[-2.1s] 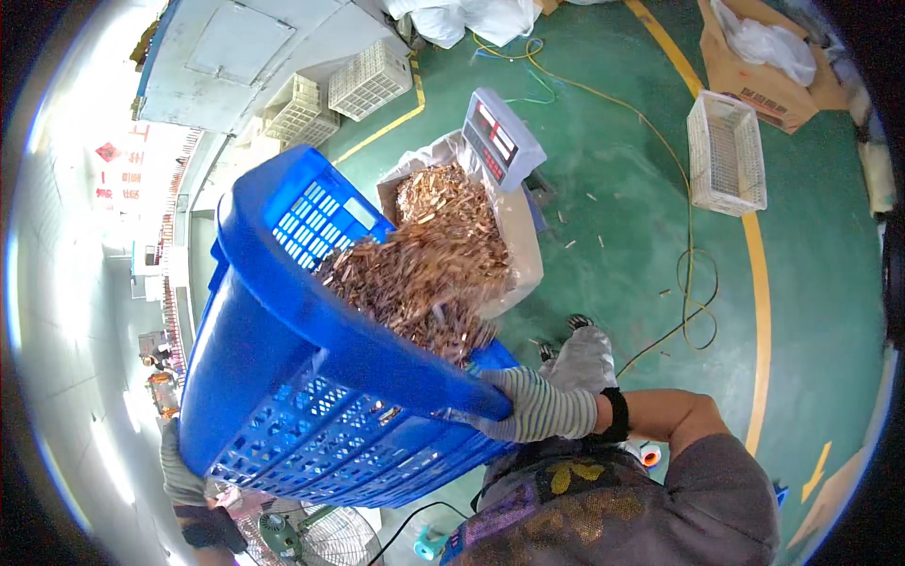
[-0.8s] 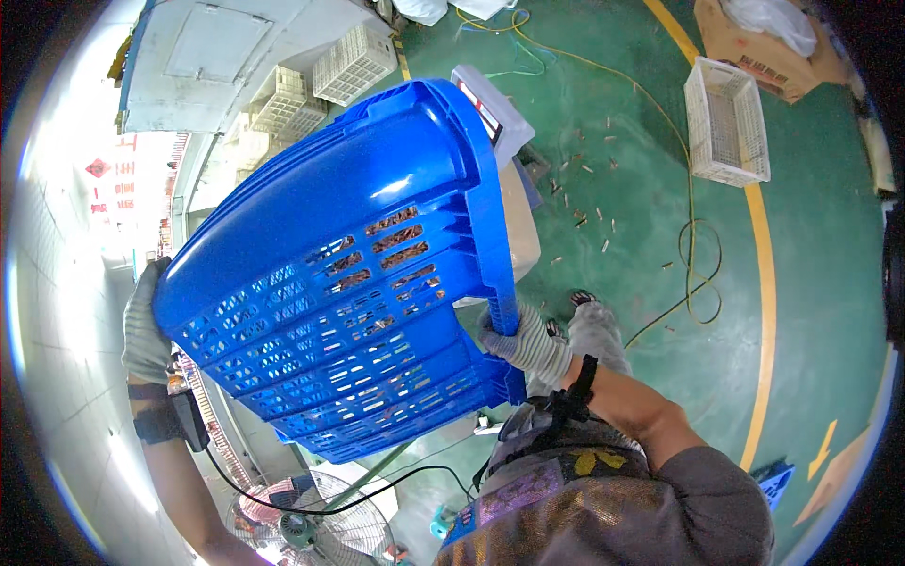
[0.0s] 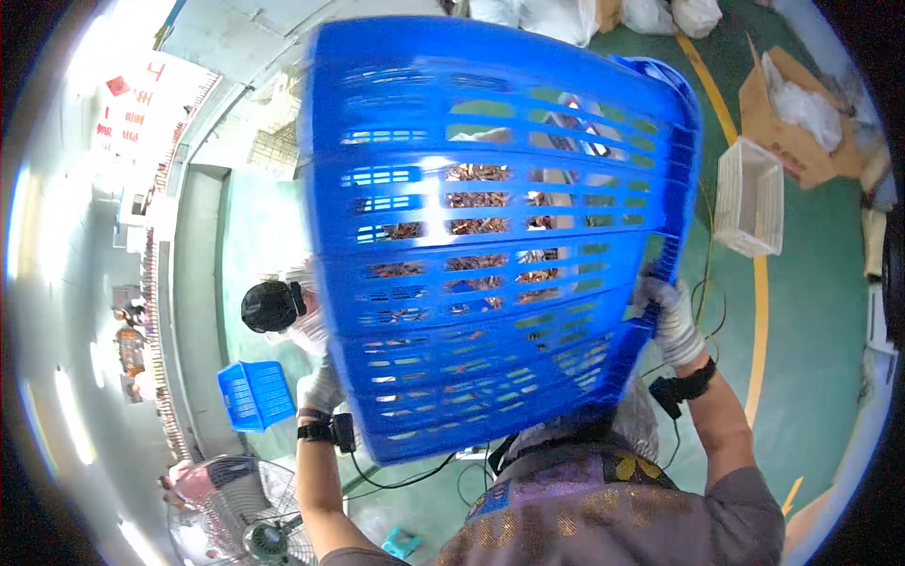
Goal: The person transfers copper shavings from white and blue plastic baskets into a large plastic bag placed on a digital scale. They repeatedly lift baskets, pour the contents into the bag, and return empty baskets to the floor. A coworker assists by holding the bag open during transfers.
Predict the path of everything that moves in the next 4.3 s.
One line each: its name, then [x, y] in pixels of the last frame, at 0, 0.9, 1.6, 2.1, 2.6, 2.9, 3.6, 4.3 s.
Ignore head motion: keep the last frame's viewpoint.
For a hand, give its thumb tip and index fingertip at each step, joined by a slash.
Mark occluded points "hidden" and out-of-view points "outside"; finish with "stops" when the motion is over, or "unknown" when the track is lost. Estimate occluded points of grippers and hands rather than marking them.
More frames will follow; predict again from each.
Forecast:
large blue plastic basket: [488, 241] [492, 236] [584, 213] [589, 201] [563, 154] [530, 166] [521, 461] [598, 532]
left hand: [331, 350]/[348, 342] [306, 305]/[320, 290] [319, 314]/[329, 297] [335, 313]/[345, 299] [360, 358]/[359, 321] [386, 421]/[383, 383] [597, 531]/[592, 510] [730, 484]/[731, 473]
right hand: [650, 280]/[643, 275] [673, 290]/[675, 283] [725, 262]/[721, 267] [755, 250]/[733, 238] [758, 182]/[731, 173] [720, 113]/[711, 113] [646, 356]/[631, 333] [582, 511]/[569, 502]

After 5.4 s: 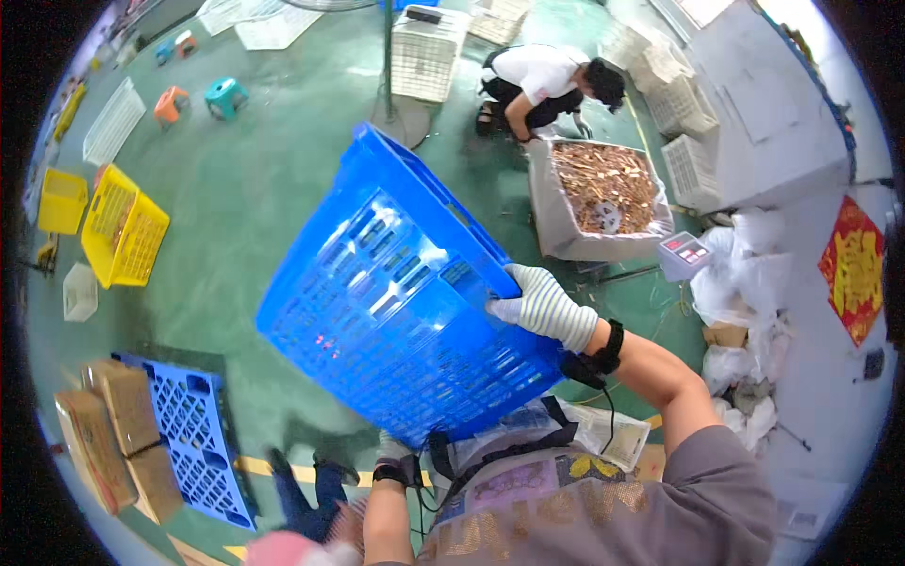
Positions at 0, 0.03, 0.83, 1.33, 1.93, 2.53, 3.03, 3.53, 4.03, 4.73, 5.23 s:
large blue plastic basket: [410, 297] [409, 293] [619, 206] [703, 210] [686, 200] [502, 231] [394, 299] [341, 276] [257, 204] [211, 127] [239, 76]
left hand: [387, 401]/[411, 397] [390, 399]/[416, 393] [511, 280]/[521, 281] [677, 208]/[650, 215] [594, 226]/[599, 229] [408, 379]/[424, 364] [384, 417]/[399, 416] [351, 393]/[375, 376] [292, 320]/[316, 314] [190, 192]/[208, 194] [213, 101]/[212, 118]
right hand: [490, 307]/[492, 294] [499, 308]/[501, 296] [714, 331]/[716, 324] [734, 343]/[731, 339] [744, 324]/[739, 320] [643, 260]/[643, 251] [455, 271]/[454, 261] [406, 262]/[405, 248] [274, 204]/[274, 203] [197, 111]/[204, 112] [208, 79]/[218, 78]

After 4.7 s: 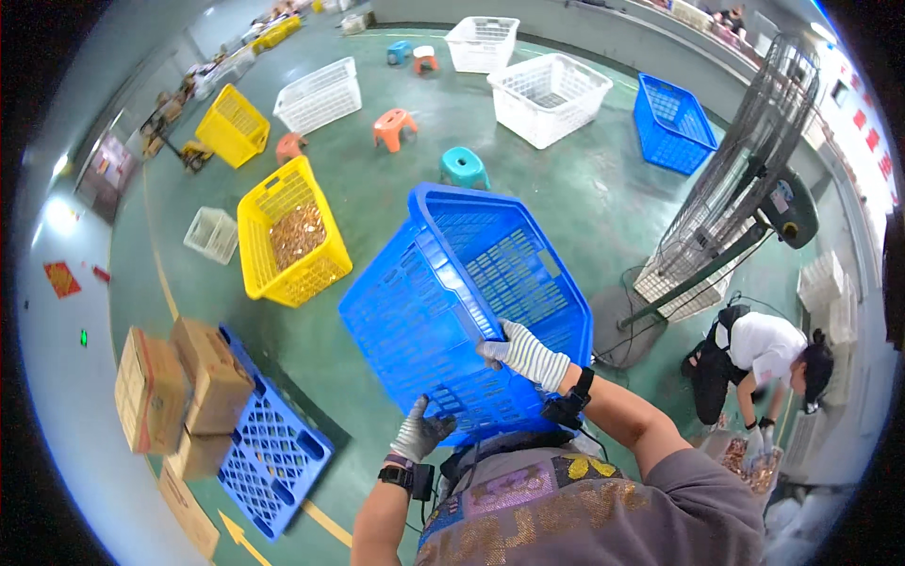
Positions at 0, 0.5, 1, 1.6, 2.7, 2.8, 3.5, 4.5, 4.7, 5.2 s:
large blue plastic basket: [467, 311] [502, 202] [475, 235] [463, 267] [475, 219] [457, 213] [795, 258] stops
small copper piece: hidden hidden hidden [540, 303] [478, 256] [400, 288] hidden hidden hidden [551, 232]
left hand: [420, 400]/[436, 397] [473, 257]/[457, 260] [413, 269]/[403, 266] [393, 265]/[388, 267] [423, 254]/[422, 266] [412, 275]/[423, 280] [244, 289]/[247, 291] [353, 187]/[354, 192] [379, 167]/[381, 174] [428, 169]/[428, 177]
right hand: [477, 348]/[482, 342] [471, 210]/[482, 211] [478, 259]/[481, 264] [538, 312]/[539, 303] [480, 258]/[481, 255] [394, 296]/[398, 292] [329, 372]/[330, 380] [395, 287]/[395, 296] [429, 286]/[429, 297] [550, 227]/[547, 238]

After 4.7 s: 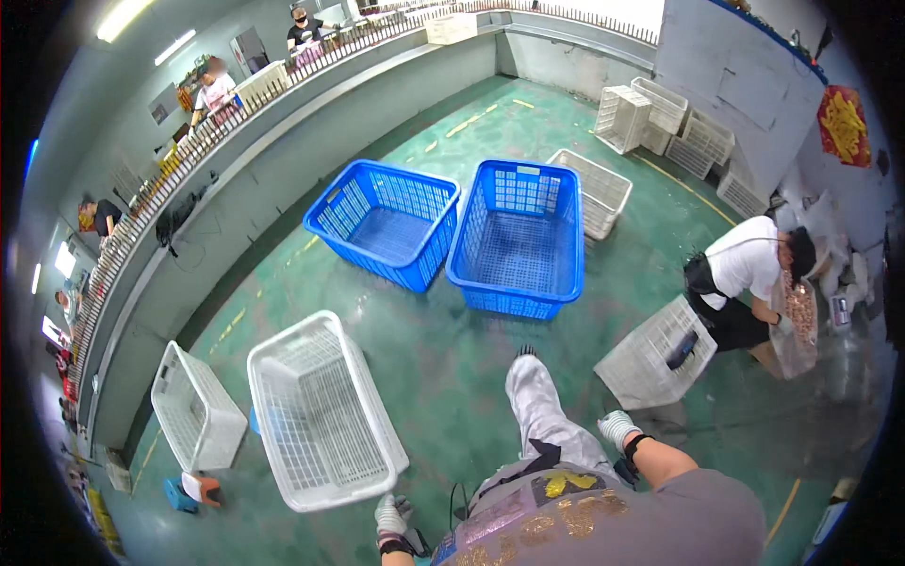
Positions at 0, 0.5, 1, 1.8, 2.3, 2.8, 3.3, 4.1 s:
left hand: [388, 497]/[395, 496] [407, 428]/[413, 432] [382, 278]/[386, 283] [390, 231]/[392, 238] [411, 229]/[411, 238] [412, 206]/[413, 214] [377, 214]/[378, 222] [300, 256]/[303, 264]
right hand: [598, 422]/[604, 424] [554, 282]/[560, 290] [560, 252]/[566, 264] [552, 208]/[557, 212] [534, 178]/[539, 183] [533, 168]/[537, 174] [523, 176]/[529, 182] [434, 170]/[438, 175]

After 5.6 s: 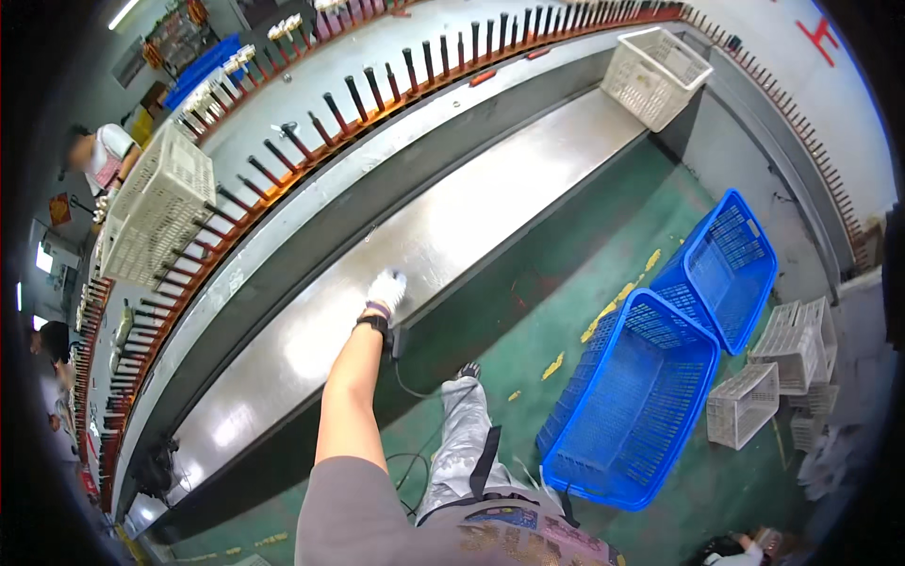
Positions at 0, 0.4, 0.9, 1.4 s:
small copper piece: hidden hidden [605, 366] outside
short copper tube: [372, 226] [376, 227] [448, 269] outside
left hand: [401, 276]/[394, 273] [378, 244]/[374, 237] [451, 276]/[452, 272] [570, 543]/[579, 543]
right hand: [660, 479]/[662, 475] [772, 415]/[773, 413] [587, 370]/[592, 346] outside/[597, 548]

